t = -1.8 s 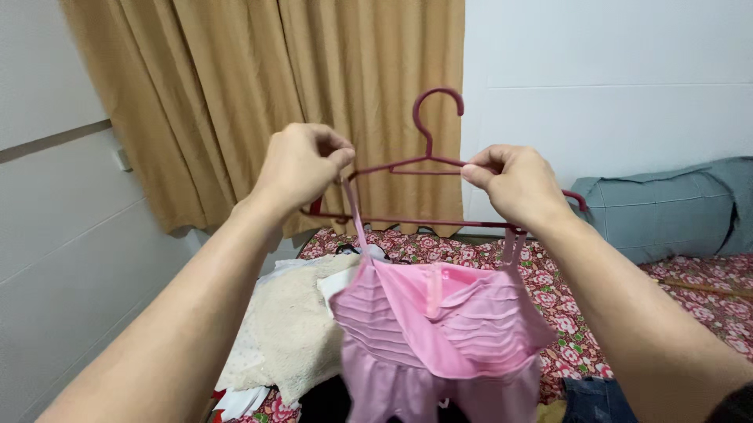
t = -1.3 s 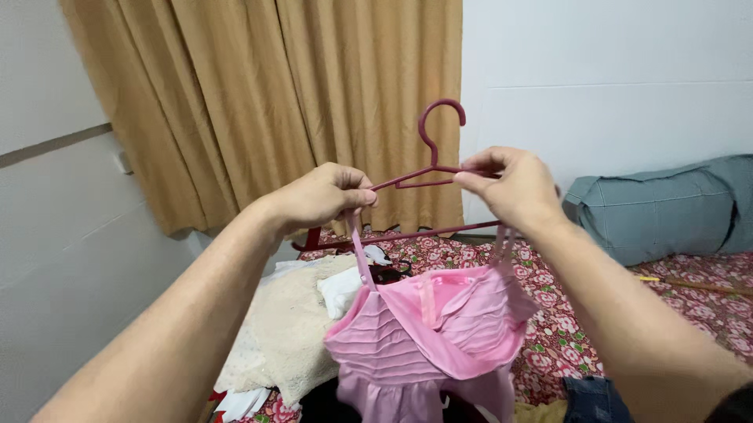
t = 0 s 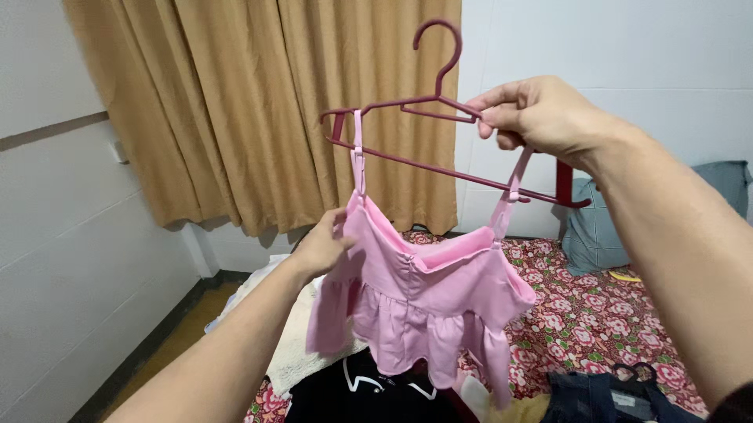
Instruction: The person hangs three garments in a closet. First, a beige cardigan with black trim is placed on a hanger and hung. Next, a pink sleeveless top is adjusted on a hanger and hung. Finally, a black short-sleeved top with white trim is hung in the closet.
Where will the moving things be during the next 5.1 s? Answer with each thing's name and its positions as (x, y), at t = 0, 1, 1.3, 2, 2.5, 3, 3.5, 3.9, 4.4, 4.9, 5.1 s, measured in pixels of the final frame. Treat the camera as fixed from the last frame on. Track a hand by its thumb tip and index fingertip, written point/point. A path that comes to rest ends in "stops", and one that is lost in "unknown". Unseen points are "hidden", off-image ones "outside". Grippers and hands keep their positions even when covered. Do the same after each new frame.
pink sleeveless top: (414, 294) (421, 313) (391, 318) (400, 389) (388, 404) (382, 398) (386, 396) (382, 394) (384, 395) (385, 391) (381, 388)
maroon plastic hanger: (438, 129) (439, 156) (426, 167) (416, 286) (403, 360) (393, 366) (392, 374) (391, 376) (393, 382) (395, 384) (387, 392)
left hand: (355, 240)/(345, 212) (381, 138)/(380, 146) (377, 140)/(379, 150) (341, 285)/(339, 288) (342, 337)/(347, 347) (352, 364)/(355, 372) (351, 354)/(349, 369) (344, 359)/(346, 366) (351, 353)/(349, 378) (347, 344)/(353, 340) (334, 341)/(337, 345)
right hand: (481, 118)/(466, 113) (472, 151)/(461, 141) (450, 162)/(461, 154) (438, 281)/(436, 291) (434, 357)/(441, 372) (420, 351)/(426, 338) (355, 357)/(349, 348) (353, 359)/(354, 352) (362, 353)/(360, 347) (369, 354)/(366, 346) (372, 353)/(370, 345)

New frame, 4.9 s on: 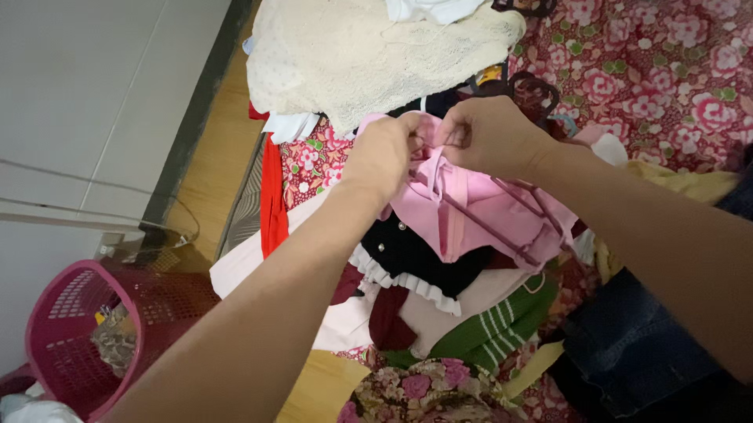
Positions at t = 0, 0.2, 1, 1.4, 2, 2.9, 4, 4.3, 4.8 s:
pink sleeveless top: (471, 206) (465, 202) (478, 196) (477, 201) (460, 196) (464, 190) (481, 192) (472, 203) (482, 197)
maroon plastic hanger: (488, 197) (473, 208) (455, 226) (449, 229) (446, 231) (453, 233) (454, 245) (446, 254) (444, 217)
left hand: (412, 140)/(423, 131) (392, 135)/(397, 138) (419, 142)/(419, 156) (398, 144)/(409, 155) (370, 161)/(386, 174) (427, 159)/(425, 163) (375, 149)/(388, 147) (375, 159)/(387, 157) (385, 166)/(396, 158)
right hand: (448, 153)/(444, 141) (453, 153)/(450, 139) (431, 151)/(429, 142) (434, 157)/(438, 143) (446, 154)/(446, 144) (451, 91)/(449, 94) (448, 262)/(457, 234) (455, 291)/(459, 266) (470, 230)/(471, 229)

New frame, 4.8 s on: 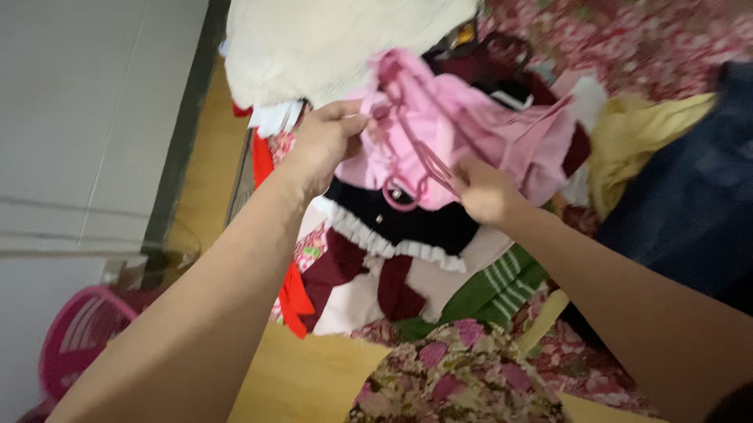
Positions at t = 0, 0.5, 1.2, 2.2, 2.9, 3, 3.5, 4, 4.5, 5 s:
pink sleeveless top: (459, 139) (459, 162) (501, 112) (492, 219) (481, 224) (487, 222) (492, 209) (486, 197) (486, 201) (476, 181)
maroon plastic hanger: (426, 165) (488, 102) hidden hidden (552, 138) (544, 160) (523, 173) (499, 163) stops
left hand: (364, 118)/(373, 110) (349, 86)/(357, 78) outside outside (471, 118)/(464, 118) (474, 123)/(467, 123) (448, 140)/(461, 140) (447, 127)/(451, 131) (463, 135)/(464, 139) (431, 132)/(452, 162)
right hand: (452, 176)/(454, 177) (525, 87)/(503, 106) unknown

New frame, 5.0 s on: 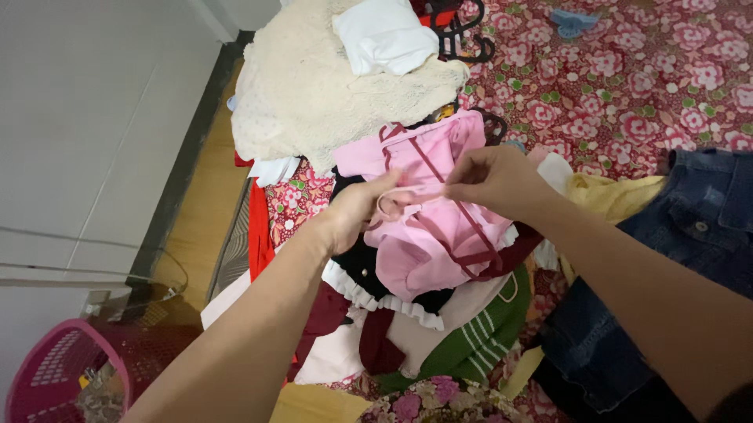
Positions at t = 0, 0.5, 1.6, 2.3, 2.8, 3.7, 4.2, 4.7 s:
pink sleeveless top: (433, 217) (430, 205) (427, 211) (443, 231) (495, 196) (572, 213) (477, 168) (508, 207)
maroon plastic hanger: (429, 194) (429, 194) (428, 203) (465, 154) hidden hidden hidden hidden
left hand: (398, 175)/(414, 200) (426, 222)/(409, 188) (398, 239)/(400, 228) (370, 99)/(315, 66) outside unknown
right hand: (450, 193)/(454, 188) (453, 188)/(456, 184) (457, 218)/(462, 215) (551, 118)/(544, 99) outside outside outside unknown

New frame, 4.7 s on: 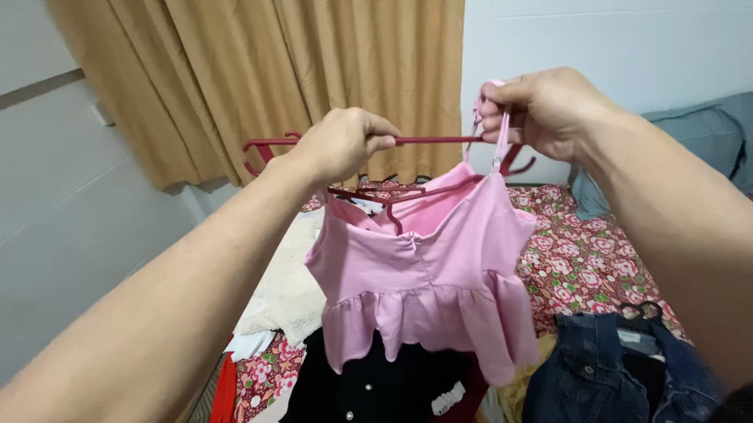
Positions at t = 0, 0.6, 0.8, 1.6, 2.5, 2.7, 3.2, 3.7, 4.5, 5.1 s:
pink sleeveless top: (421, 270) (429, 262) (427, 259) (437, 271) (440, 282) (437, 284) (437, 288) (411, 277) (421, 250) (462, 260)
maroon plastic hanger: (391, 176) (392, 172) (398, 157) (386, 153) (399, 168) (404, 173) (400, 181) (402, 153) (415, 113) (471, 98)
left hand: (393, 143)/(394, 134) (394, 150)/(395, 140) (385, 145)/(389, 138) (351, 152)/(332, 142) (350, 163)/(352, 161) (358, 164)/(359, 161) (356, 173)/(358, 174) (361, 147)/(359, 146) (399, 126)/(406, 132) (357, 152)/(365, 143)
right hand: (494, 87)/(484, 100) (523, 109)/(519, 124) (532, 124)/(533, 143) (519, 112)/(505, 127) (516, 120)/(504, 137) (514, 135)/(508, 156) (523, 138)/(509, 155) (519, 161)/(510, 180) (423, 151)/(423, 166) (495, 90)/(497, 111)

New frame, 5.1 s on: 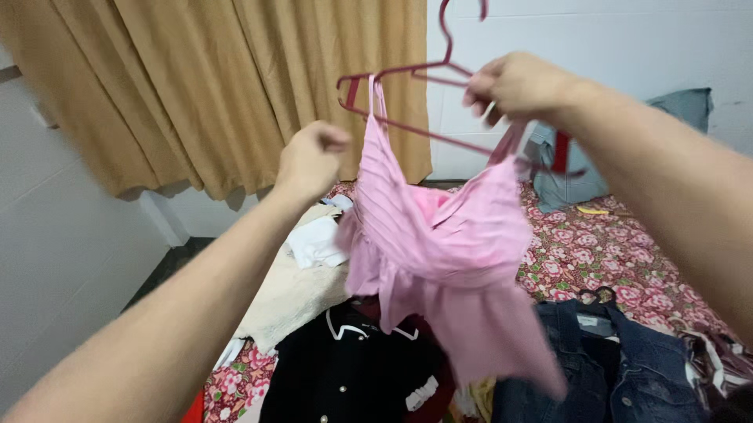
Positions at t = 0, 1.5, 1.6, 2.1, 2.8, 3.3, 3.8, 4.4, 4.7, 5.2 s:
pink sleeveless top: (441, 253) (418, 272) (405, 272) (395, 256) (397, 254) (341, 263) (267, 290) (168, 386) outside outside
maroon plastic hanger: (447, 92) (421, 113) (416, 112) (393, 89) (377, 83) (308, 111) (167, 143) outside outside hidden
left hand: (335, 146)/(343, 138) (354, 117)/(351, 131) (350, 115)/(348, 127) (327, 95)/(325, 109) (313, 87)/(310, 98) (251, 120)/(245, 122) (148, 171)/(156, 162) (49, 189)/(91, 200) outside unknown
right hand: (470, 84)/(472, 105) (512, 24)/(502, 47) (524, 38)/(526, 62) (484, 114)/(482, 118) (447, 201)/(456, 188) (403, 161)/(402, 165) (268, 190)/(272, 207) (107, 210)/(129, 233) (2, 216)/(42, 238) outside

